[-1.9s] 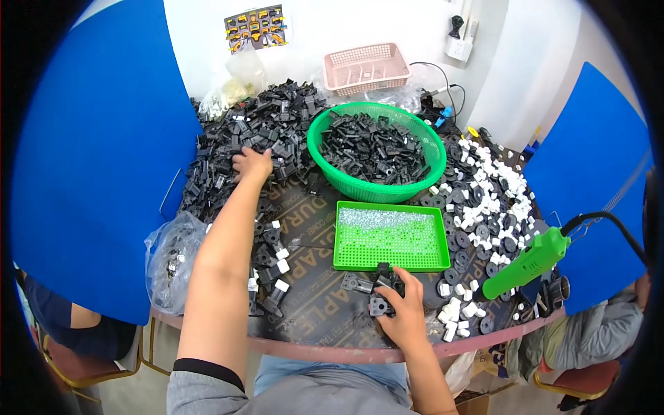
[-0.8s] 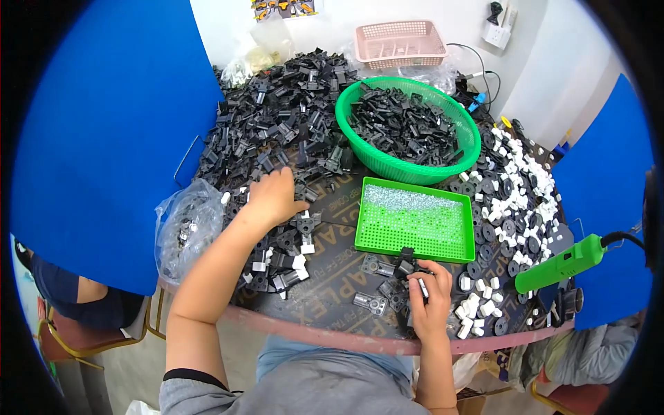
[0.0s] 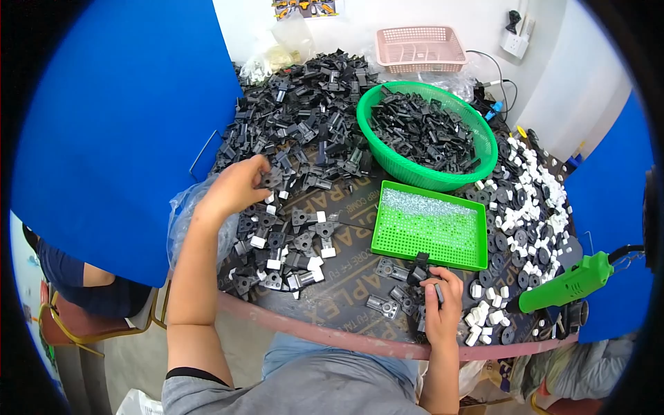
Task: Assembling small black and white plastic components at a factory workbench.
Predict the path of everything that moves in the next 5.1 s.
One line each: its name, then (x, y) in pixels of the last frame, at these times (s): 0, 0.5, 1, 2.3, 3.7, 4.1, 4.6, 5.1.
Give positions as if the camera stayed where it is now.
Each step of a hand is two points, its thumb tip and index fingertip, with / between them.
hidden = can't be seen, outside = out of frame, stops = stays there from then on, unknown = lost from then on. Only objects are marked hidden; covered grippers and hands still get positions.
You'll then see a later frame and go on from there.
black plastic bracket half: (439, 294) (440, 293) (448, 297) (456, 293) (406, 275) (401, 282) (406, 284) (411, 283)
black plastic bracket half: hidden hidden hidden hidden (396, 272) (392, 277) (402, 279) (408, 280)
left hand: (268, 197)/(266, 175) (249, 182)/(253, 166) (306, 164)/(311, 153) (312, 191)/(313, 179) (391, 283)/(413, 248) (404, 299)/(418, 251) (400, 288)/(409, 266) (400, 281)/(407, 267)
right hand: (428, 286)/(427, 285) (431, 286)/(426, 286) (438, 289)/(431, 288) (473, 285)/(455, 274) (418, 283)/(420, 275) (411, 285)/(420, 275) (410, 298)/(420, 293) (477, 308)/(487, 302)

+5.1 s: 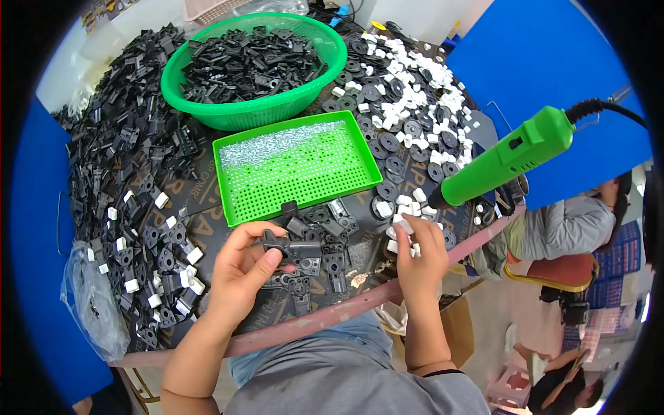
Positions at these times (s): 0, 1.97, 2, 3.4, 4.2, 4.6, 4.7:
black plastic bracket half: hidden hidden hidden (218, 187) (209, 210) (229, 216) (230, 218)
black plastic bracket half: hidden hidden hidden (250, 211) (255, 186) (247, 213) (248, 216)
left hand: (277, 252)/(278, 231) (129, 181)/(123, 167) (127, 180)/(121, 167) (228, 229)/(226, 209) (232, 220)/(199, 168) (238, 231)/(228, 176) (241, 234)/(231, 179)
right hand: (395, 230)/(404, 219) (352, 206)/(342, 206) (347, 207)/(340, 208) (251, 234)/(259, 217) (270, 204)/(274, 184) (265, 218)/(254, 202) (265, 219)/(255, 204)

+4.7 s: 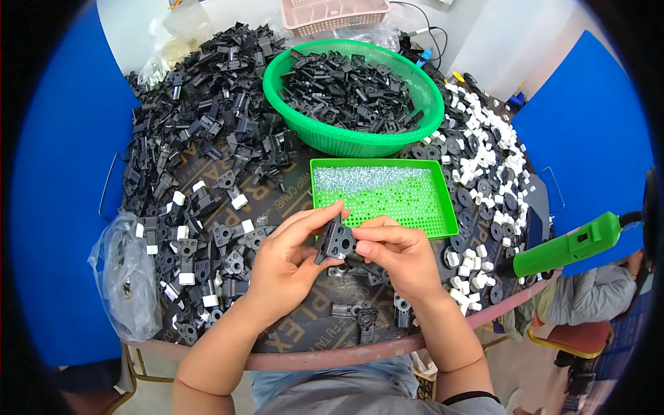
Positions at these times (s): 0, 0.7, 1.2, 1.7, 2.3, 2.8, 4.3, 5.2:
black plastic bracket half: (327, 241) (330, 245) (336, 245) (354, 250) (337, 244) (285, 269) hidden hidden
black plastic bracket half: (342, 242) (336, 247) (340, 248) (359, 253) (341, 246) (289, 272) hidden hidden
white plastic cap: hidden hidden hidden (449, 242) (374, 241) (309, 277) hidden hidden
black plastic bracket half: hidden hidden hidden hidden hidden hidden (326, 231) (330, 252)
black plastic bracket half: hidden hidden hidden hidden hidden hidden (344, 233) (337, 254)
left hand: (331, 257)/(340, 204) (328, 256)/(322, 208) (330, 253)/(334, 223) (349, 262)/(349, 237) (335, 258)/(337, 236) (281, 275)/(291, 245) (330, 246)/(322, 215) (335, 264)/(329, 231)
right hand: (359, 248)/(352, 233) (353, 245)/(362, 230) (413, 237)/(422, 235) (439, 251)/(448, 236) (370, 250)/(371, 230) (337, 279)/(334, 256) (357, 249)/(368, 233) (350, 257)/(364, 245)

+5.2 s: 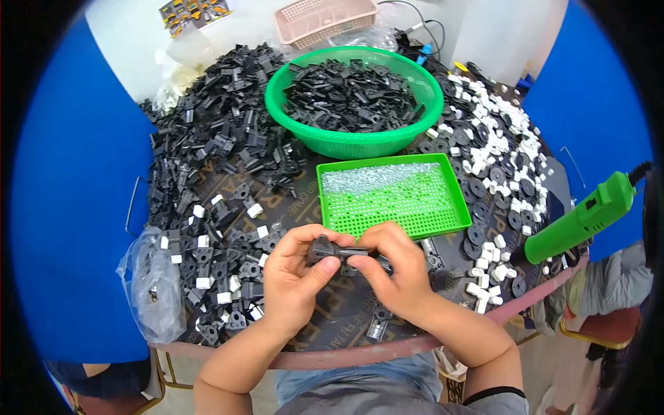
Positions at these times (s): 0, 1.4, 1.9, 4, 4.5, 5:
black plastic bracket half: (334, 250) (334, 234) (324, 259) hidden hidden hidden
black plastic bracket half: (341, 252) (339, 237) (329, 262) hidden hidden hidden
white plastic cap: hidden (376, 235) (353, 266) hidden hidden hidden
black plastic bracket half: hidden hidden hidden (332, 223) (334, 229) (331, 238)
left hand: (339, 262)/(331, 230) (331, 244)/(327, 221) (317, 271)/(322, 245) (333, 240)/(317, 199) (337, 245)/(325, 204) (329, 248)/(317, 206)
right hand: (355, 255)/(368, 241) (367, 243)/(367, 226) (348, 283)/(344, 256) (366, 245)/(349, 219) (369, 248)/(351, 227) (357, 256)/(345, 229)

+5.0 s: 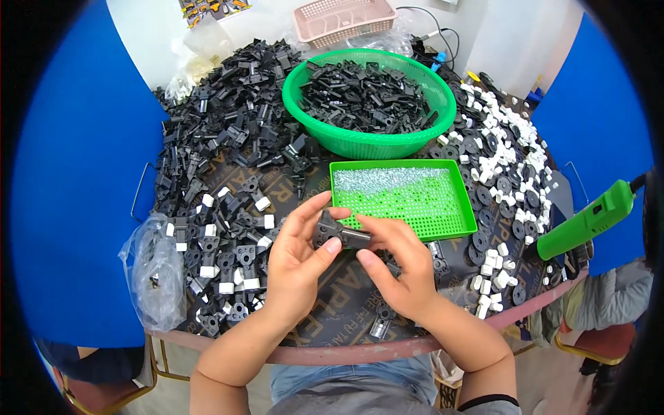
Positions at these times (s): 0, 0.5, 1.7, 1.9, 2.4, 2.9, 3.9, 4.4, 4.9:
black plastic bracket half: (342, 232) (343, 237) (348, 240) (340, 246) hidden hidden hidden hidden hidden
black plastic bracket half: hidden hidden hidden hidden hidden (265, 155) (337, 216) (342, 226) (349, 237)
black plastic bracket half: hidden hidden hidden hidden hidden hidden (363, 219) (356, 234) (356, 239)
left hand: (340, 243)/(331, 201) (340, 251)/(341, 221) (345, 253)/(350, 217) (339, 261)/(347, 225) (240, 198)/(229, 168) (263, 163)/(266, 156) (341, 239)/(317, 213) (348, 252)/(327, 230) (360, 254)/(344, 220)
right hand: (367, 252)/(357, 225) (399, 264)/(407, 254) (378, 254)/(380, 239) (362, 259)/(365, 243) (403, 264)/(418, 253) (380, 259)/(398, 255) (386, 231)/(377, 245) (378, 237)/(370, 249) (370, 245)/(371, 248)

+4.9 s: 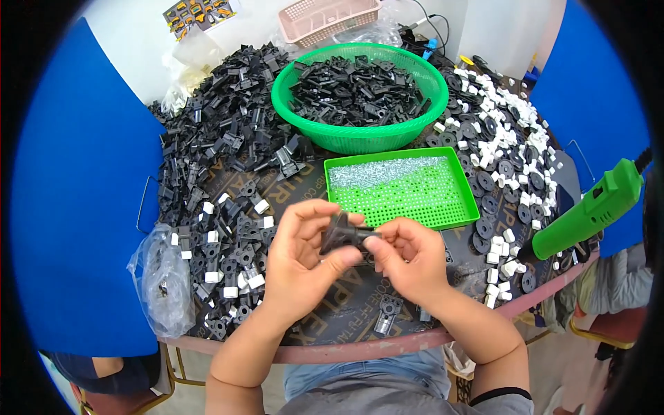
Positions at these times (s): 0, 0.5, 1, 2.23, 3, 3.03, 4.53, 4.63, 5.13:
black plastic bracket half: (343, 234) (346, 234) (381, 266) (389, 278) hidden hidden hidden hidden hidden
black plastic bracket half: (351, 237) (350, 238) (385, 270) (395, 281) hidden hidden hidden hidden hidden
white plastic cap: hidden hidden (489, 268) (430, 284) hidden hidden hidden hidden hidden
black plastic bracket half: hidden hidden hidden hidden (363, 262) (366, 261) (390, 254) (394, 241) (366, 257)
left hand: (355, 251)/(335, 218) (344, 242)/(338, 220) (372, 262)/(367, 244) (386, 287)/(393, 270) (249, 221)/(239, 201) (248, 210)/(236, 191) (368, 257)/(371, 234) (348, 232)/(366, 231) (338, 227)/(376, 239)
right hand: (367, 242)/(368, 244) (373, 254)/(385, 249) (488, 275)/(500, 275) (418, 300)/(447, 277) (378, 260)/(379, 254) (388, 252)/(388, 249) (406, 240)/(410, 228) (412, 236)/(413, 225) (389, 252)/(392, 237)

